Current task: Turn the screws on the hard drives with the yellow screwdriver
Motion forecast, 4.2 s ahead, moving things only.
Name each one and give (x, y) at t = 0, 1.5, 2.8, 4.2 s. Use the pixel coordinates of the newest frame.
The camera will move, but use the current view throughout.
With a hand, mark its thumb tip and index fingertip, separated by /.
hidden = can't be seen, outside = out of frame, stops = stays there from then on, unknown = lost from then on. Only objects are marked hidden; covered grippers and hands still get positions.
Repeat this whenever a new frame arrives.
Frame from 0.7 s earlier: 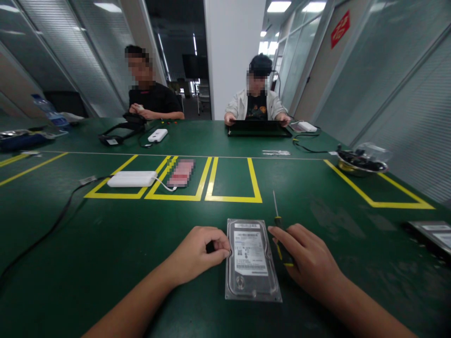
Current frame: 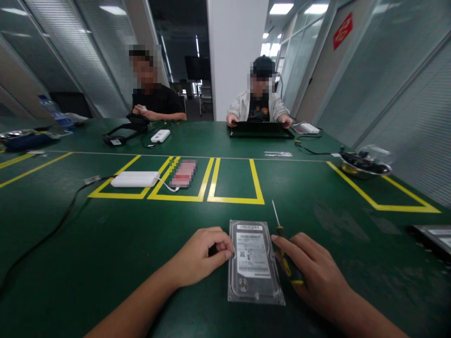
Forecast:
yellow and black screwdriver: (282, 238) (245, 225) stops
right hand: (287, 257)/(273, 239) (245, 227)/(250, 204) (249, 220)/(253, 204) (250, 227)/(247, 206)

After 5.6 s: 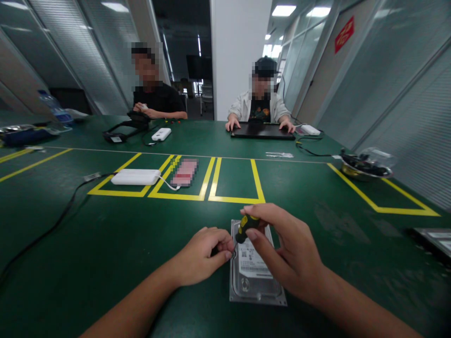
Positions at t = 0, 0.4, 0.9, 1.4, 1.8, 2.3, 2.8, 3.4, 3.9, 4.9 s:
yellow and black screwdriver: (245, 228) (243, 233) (245, 236) (245, 233) (244, 233) (243, 232) (240, 232) (240, 232) (243, 235) (242, 237)
right hand: (253, 234)/(245, 213) (250, 240)/(239, 221) (248, 239)/(240, 222) (254, 235)/(241, 218) (251, 239)/(242, 220) (251, 238)/(241, 218) (253, 238)/(238, 217) (253, 235)/(238, 220) (244, 242)/(237, 222) (245, 242)/(237, 227)

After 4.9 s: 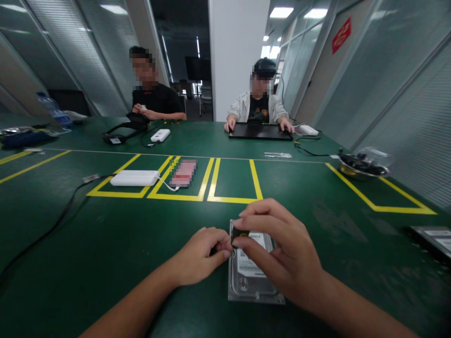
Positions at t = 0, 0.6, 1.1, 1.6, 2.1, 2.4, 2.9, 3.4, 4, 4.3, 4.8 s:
right hand: (243, 241)/(234, 226) (243, 241)/(235, 225) (235, 250)/(246, 234) (248, 241)/(232, 221) (245, 239)/(238, 223) (243, 241)/(238, 225) (246, 240)/(234, 223) (240, 243)/(236, 227) (246, 240)/(236, 222) stops

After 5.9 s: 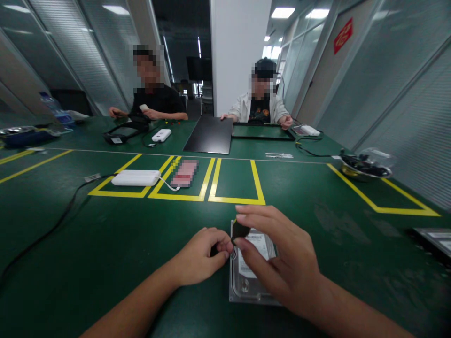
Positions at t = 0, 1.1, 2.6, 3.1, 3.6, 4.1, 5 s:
left hand: (229, 251)/(230, 253) (229, 253)/(231, 252) (231, 252)/(234, 247) (231, 252)/(235, 244) (229, 253)/(234, 247) (229, 254)/(231, 252) (229, 253)/(232, 251)

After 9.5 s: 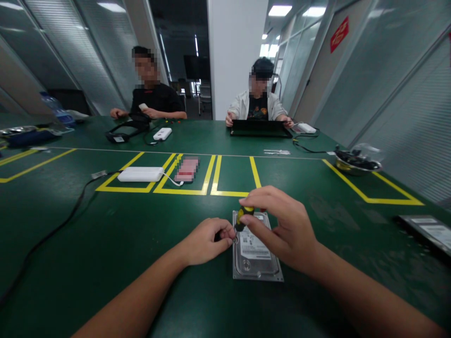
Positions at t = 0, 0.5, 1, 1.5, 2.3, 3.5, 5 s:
yellow and black screwdriver: (243, 219) (242, 217) (244, 218) (242, 215) (242, 216) (243, 217) (313, 231)
left hand: (230, 241)/(232, 241) (231, 240)/(232, 241) (231, 241)/(233, 241) (230, 241)/(232, 242) (231, 240)/(232, 242) (231, 240)/(233, 240) (236, 232)/(230, 237)
right hand: (247, 219)/(241, 205) (250, 217)/(239, 203) (247, 219)/(240, 206) (247, 219)/(241, 205) (253, 217)/(239, 204) (246, 222)/(242, 206) (315, 237)/(315, 234)

